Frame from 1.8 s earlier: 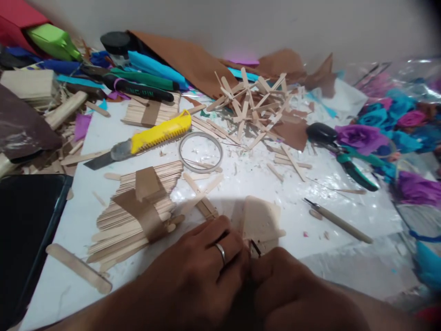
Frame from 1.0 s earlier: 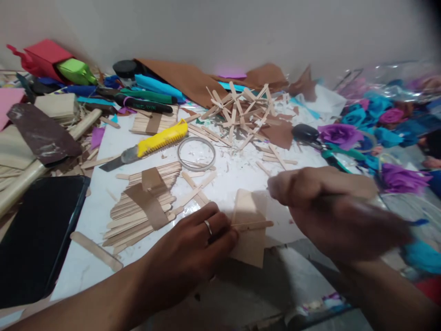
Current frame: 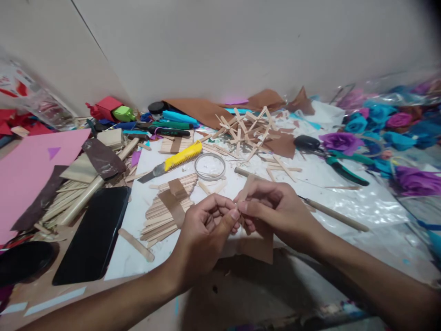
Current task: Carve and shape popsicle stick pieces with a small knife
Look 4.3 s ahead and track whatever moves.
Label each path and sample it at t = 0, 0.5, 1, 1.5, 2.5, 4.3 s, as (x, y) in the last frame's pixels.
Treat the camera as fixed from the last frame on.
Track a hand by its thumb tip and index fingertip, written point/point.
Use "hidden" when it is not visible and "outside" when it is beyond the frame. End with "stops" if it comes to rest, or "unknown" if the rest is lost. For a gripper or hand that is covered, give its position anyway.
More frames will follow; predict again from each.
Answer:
wooden popsicle stick: (243, 195) (241, 195) (233, 200) (234, 206) (243, 203) (253, 229)
small carving knife with gray-green handle: (251, 176) (251, 176) (251, 176) (251, 176) (251, 176) (308, 175)
left hand: (241, 208)/(238, 214) (243, 209)/(241, 215) (246, 208)/(244, 218) (243, 211)/(244, 225) (242, 216)/(240, 225) (244, 233)/(245, 230)
right hand: (232, 209)/(247, 211) (235, 207)/(244, 206) (229, 213)/(240, 207) (231, 212)/(241, 212) (249, 212)/(251, 219) (292, 150)/(305, 179)

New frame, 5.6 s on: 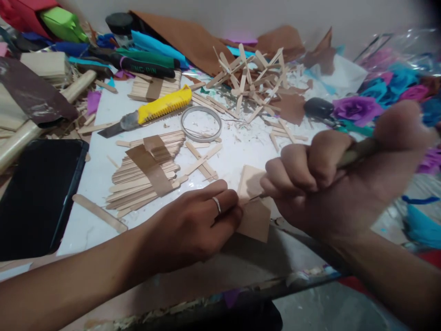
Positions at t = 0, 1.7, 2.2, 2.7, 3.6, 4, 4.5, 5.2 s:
wooden popsicle stick: (245, 201) (246, 200) (246, 196) (244, 202) (256, 215) (249, 212) (250, 209) (243, 195)
small carving knife with gray-green handle: (341, 160) (351, 183) (334, 185) (321, 186) (411, 154) (376, 187) (391, 182) (353, 172)
left hand: (242, 209)/(241, 224) (240, 216)/(239, 223) (241, 215)/(237, 226) (230, 214)/(233, 222) (240, 217)/(236, 220) (239, 218)/(237, 225) (244, 215)/(238, 226) (237, 214)/(236, 215)

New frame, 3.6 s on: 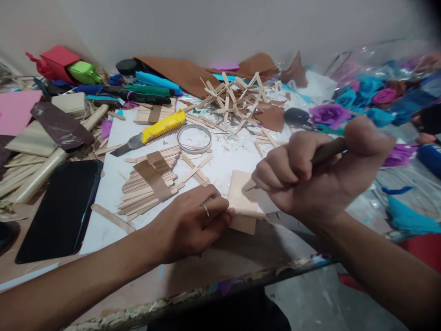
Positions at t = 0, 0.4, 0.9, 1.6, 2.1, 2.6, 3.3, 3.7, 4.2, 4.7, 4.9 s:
wooden popsicle stick: (243, 212) (237, 210) (238, 207) (232, 197) (230, 196) (229, 197) (230, 199) (226, 192) (234, 186) stops
small carving knife with gray-green handle: (318, 154) (307, 178) (316, 174) (300, 168) (301, 187) (274, 201) (239, 160) (226, 145) stops
left hand: (229, 215)/(227, 218) (228, 216)/(227, 222) (231, 212)/(229, 223) (227, 213)/(227, 214) (231, 198)/(218, 216) (227, 200)/(215, 219) (222, 202)/(224, 205) (226, 196)/(227, 199) (233, 195)/(229, 205) (228, 201)/(227, 207) (228, 200)/(228, 205)
right hand: (346, 96)/(323, 183) (319, 144)/(308, 202) (352, 107)/(312, 199) (369, 76)/(292, 192) (301, 132)/(293, 210) (283, 185)/(288, 223) (235, 167)/(232, 163) (238, 190)/(235, 194) (236, 190)/(235, 195) (237, 192)/(233, 198) (238, 192)/(235, 195)

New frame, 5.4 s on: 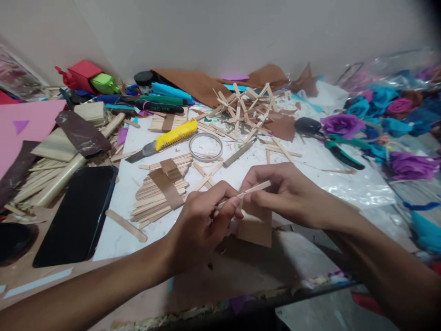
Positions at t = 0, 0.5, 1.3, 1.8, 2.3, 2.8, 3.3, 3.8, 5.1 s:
wooden popsicle stick: (246, 193) (243, 195) (245, 200) (247, 196) (250, 201) (245, 206) (236, 181) (233, 181) (236, 186)
left hand: (240, 204)/(241, 214) (239, 207)/(239, 214) (239, 211)/(240, 214) (238, 209)/(249, 205) (235, 216)/(248, 214) (239, 218)/(230, 222) (248, 195)/(230, 200) (251, 198)/(230, 185) (248, 200)/(231, 182)
right hand: (248, 199)/(249, 202) (252, 202)/(251, 201) (244, 206)/(257, 204) (255, 205)/(270, 214) (252, 207)/(267, 207) (246, 207)/(262, 213) (247, 182)/(247, 157) (236, 192)/(237, 195) (237, 202)/(239, 195)

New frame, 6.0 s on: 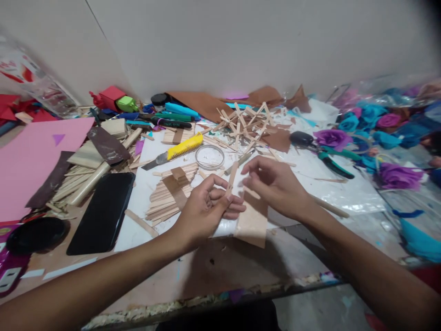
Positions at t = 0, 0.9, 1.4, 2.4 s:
wooden popsicle stick: (231, 182) (215, 179) (210, 182) (209, 183)
small carving knife with gray-green handle: (239, 162) (264, 156) (251, 174) (256, 179)
left hand: (240, 192)/(228, 192) (218, 187)/(210, 190) (214, 188)/(207, 195) (213, 186)/(208, 193)
right hand: (246, 180)/(242, 177) (257, 146)/(261, 154) (254, 159)/(249, 173) (258, 170)/(250, 182)

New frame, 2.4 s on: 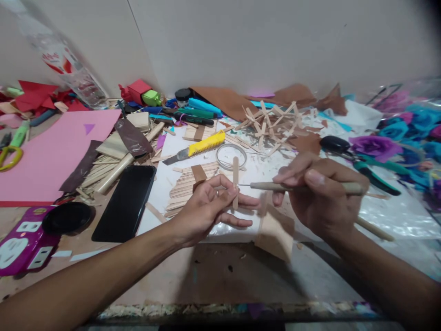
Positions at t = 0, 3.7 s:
right hand: (303, 176)/(293, 188) (292, 185)/(281, 200)

